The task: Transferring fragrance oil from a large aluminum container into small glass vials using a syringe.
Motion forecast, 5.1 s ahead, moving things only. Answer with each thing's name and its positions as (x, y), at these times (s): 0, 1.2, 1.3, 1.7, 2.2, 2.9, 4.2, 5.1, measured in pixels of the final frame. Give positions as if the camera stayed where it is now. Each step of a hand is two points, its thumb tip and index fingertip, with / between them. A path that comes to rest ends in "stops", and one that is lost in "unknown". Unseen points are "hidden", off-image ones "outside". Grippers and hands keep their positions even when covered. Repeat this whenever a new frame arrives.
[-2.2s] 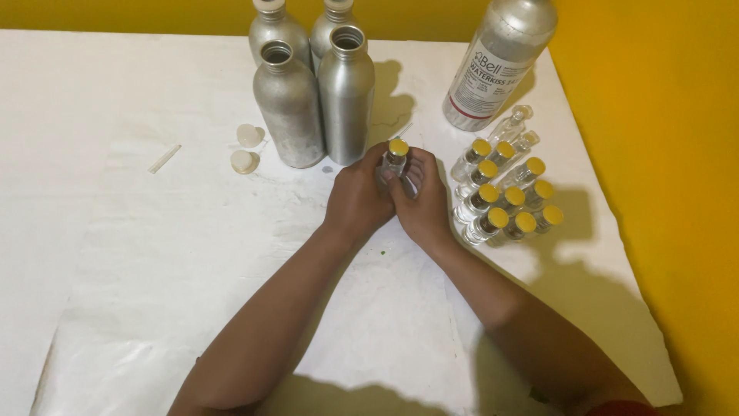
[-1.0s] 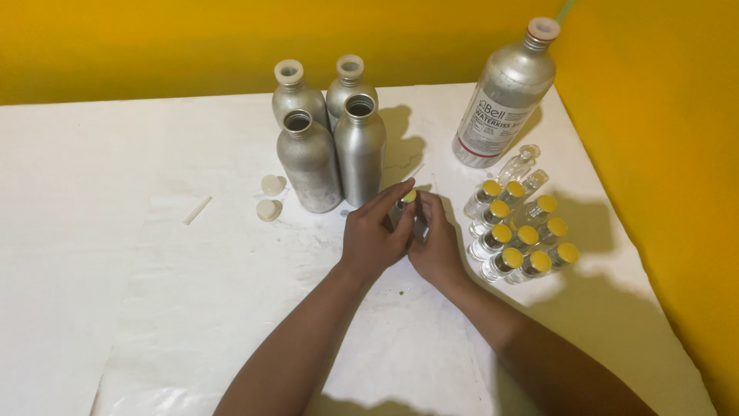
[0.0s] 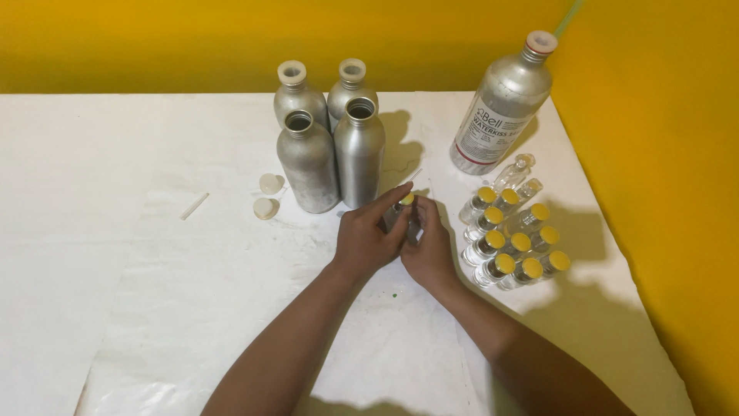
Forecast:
gold vial cap: (405, 200) (405, 200) (405, 200) (405, 200) (404, 201) (402, 200) (393, 208) (273, 194)
left hand: (406, 212)/(411, 186) (407, 213)/(405, 185) (408, 214)/(404, 186) (406, 214)/(405, 190) (409, 212)/(405, 190) (387, 205)/(384, 187) (409, 210)/(394, 196) (238, 180)/(267, 186)

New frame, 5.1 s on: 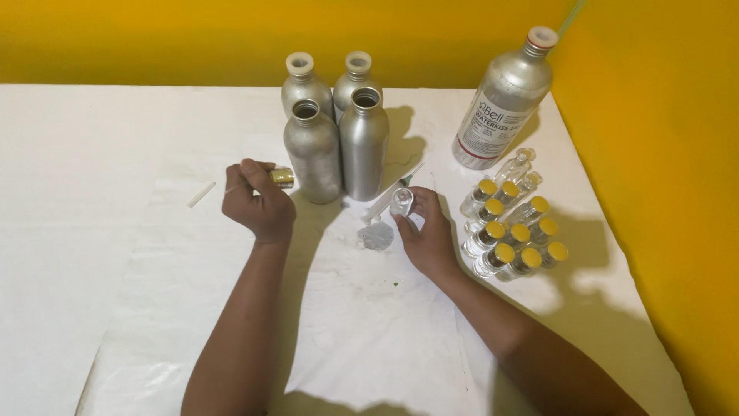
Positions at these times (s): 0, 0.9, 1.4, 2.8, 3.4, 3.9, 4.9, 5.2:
plastic syringe with needle: (387, 200) (387, 200) (387, 195) (305, 49) outside (354, 11) (360, 23) (359, 24)
left hand: (247, 163)/(274, 171) (274, 153)/(274, 164) (386, 208)/(367, 206) (255, 23)/(281, 14) outside outside outside outside

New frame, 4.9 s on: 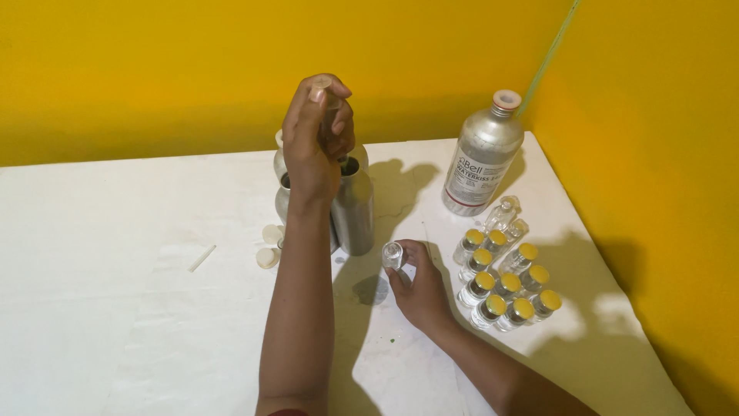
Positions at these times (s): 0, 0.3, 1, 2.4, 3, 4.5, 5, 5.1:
left hand: (315, 92)/(343, 96) (314, 94)/(343, 92) (314, 92)/(340, 94) (306, 85)/(335, 66) (307, 87)/(334, 63) (309, 89)/(334, 61) (316, 90)/(354, 85) (314, 93)/(353, 83)

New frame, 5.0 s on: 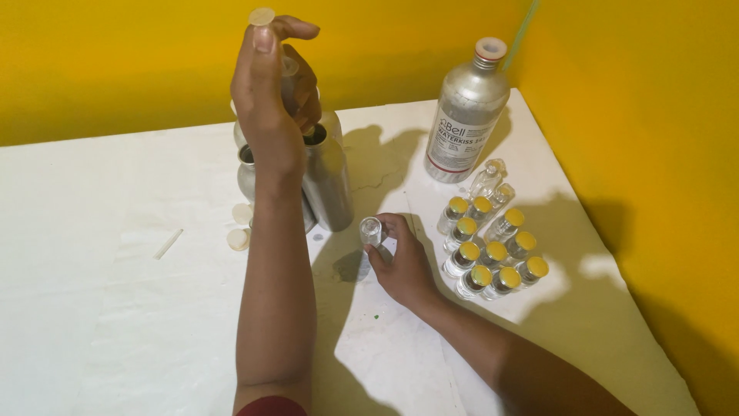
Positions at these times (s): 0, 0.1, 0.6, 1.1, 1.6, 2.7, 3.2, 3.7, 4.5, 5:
small clear glass vial: (371, 232) (371, 232) (373, 233) (383, 219) (374, 227) (371, 229) stops
plastic syringe with needle: (289, 76) (287, 76) (244, 80) (236, 204) (280, 184) (293, 179) (296, 178) (294, 177) (299, 180) (310, 176)
left hand: (257, 42)/(309, 37) (254, 44)/(306, 33) (203, 65)/(254, 30) (165, 193)/(260, 224) (227, 153)/(287, 209) (259, 148)/(296, 210) (262, 155)/(296, 208) (257, 144)/(296, 205) (275, 147)/(302, 202) (289, 145)/(310, 197)
right hand: (371, 252)/(378, 221) (370, 252)/(378, 221) (370, 253)/(378, 222) (373, 238)/(390, 209) (364, 247)/(384, 213) (363, 249)/(379, 215) stops

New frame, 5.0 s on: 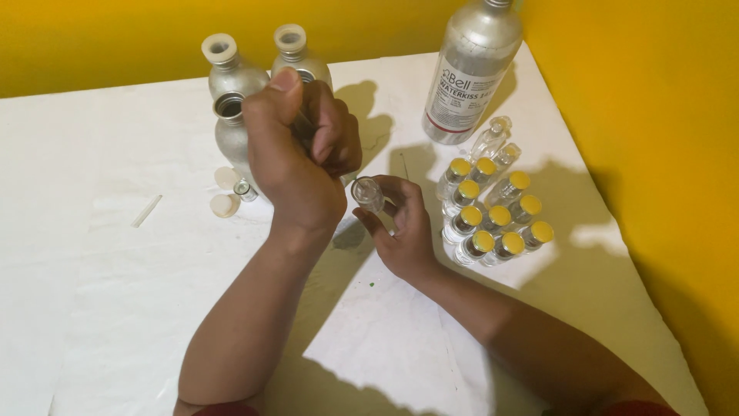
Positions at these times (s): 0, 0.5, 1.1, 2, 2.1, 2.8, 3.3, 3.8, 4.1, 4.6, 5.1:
plastic syringe with needle: (307, 124) (306, 128) (300, 127) (303, 128) (297, 128) (298, 129) (299, 127) (287, 92) (123, 33) (269, 19) outside
left hand: (282, 84)/(307, 149) (286, 86)/(308, 145) (278, 84)/(300, 148) (282, 80)/(301, 142) (276, 79)/(296, 139) (273, 77)/(294, 138) (278, 75)/(298, 138) (253, 71)/(285, 63) (29, 18)/outside outside outside

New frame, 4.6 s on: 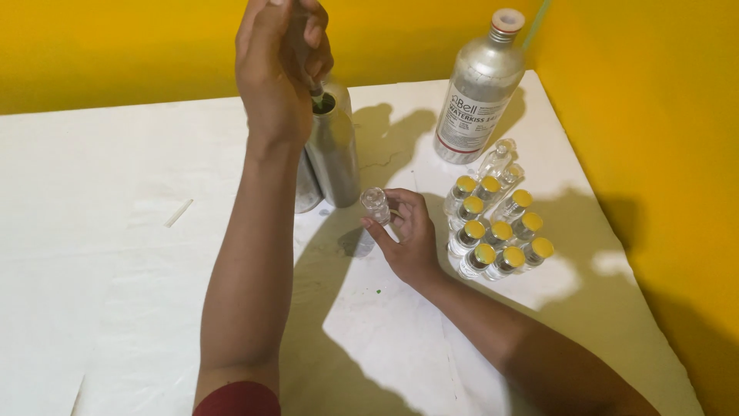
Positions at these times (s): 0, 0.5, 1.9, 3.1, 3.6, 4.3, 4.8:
plastic syringe with needle: (298, 49) (290, 29) (298, 35) (291, 36) (292, 35) (291, 36) (285, 38)
left hand: (276, 3)/(308, 8) (259, 3)/outside (272, 7)/(298, 34) (262, 7)/(289, 32) (259, 7)/(290, 29) (260, 6)/(285, 32) (252, 6)/(277, 29)

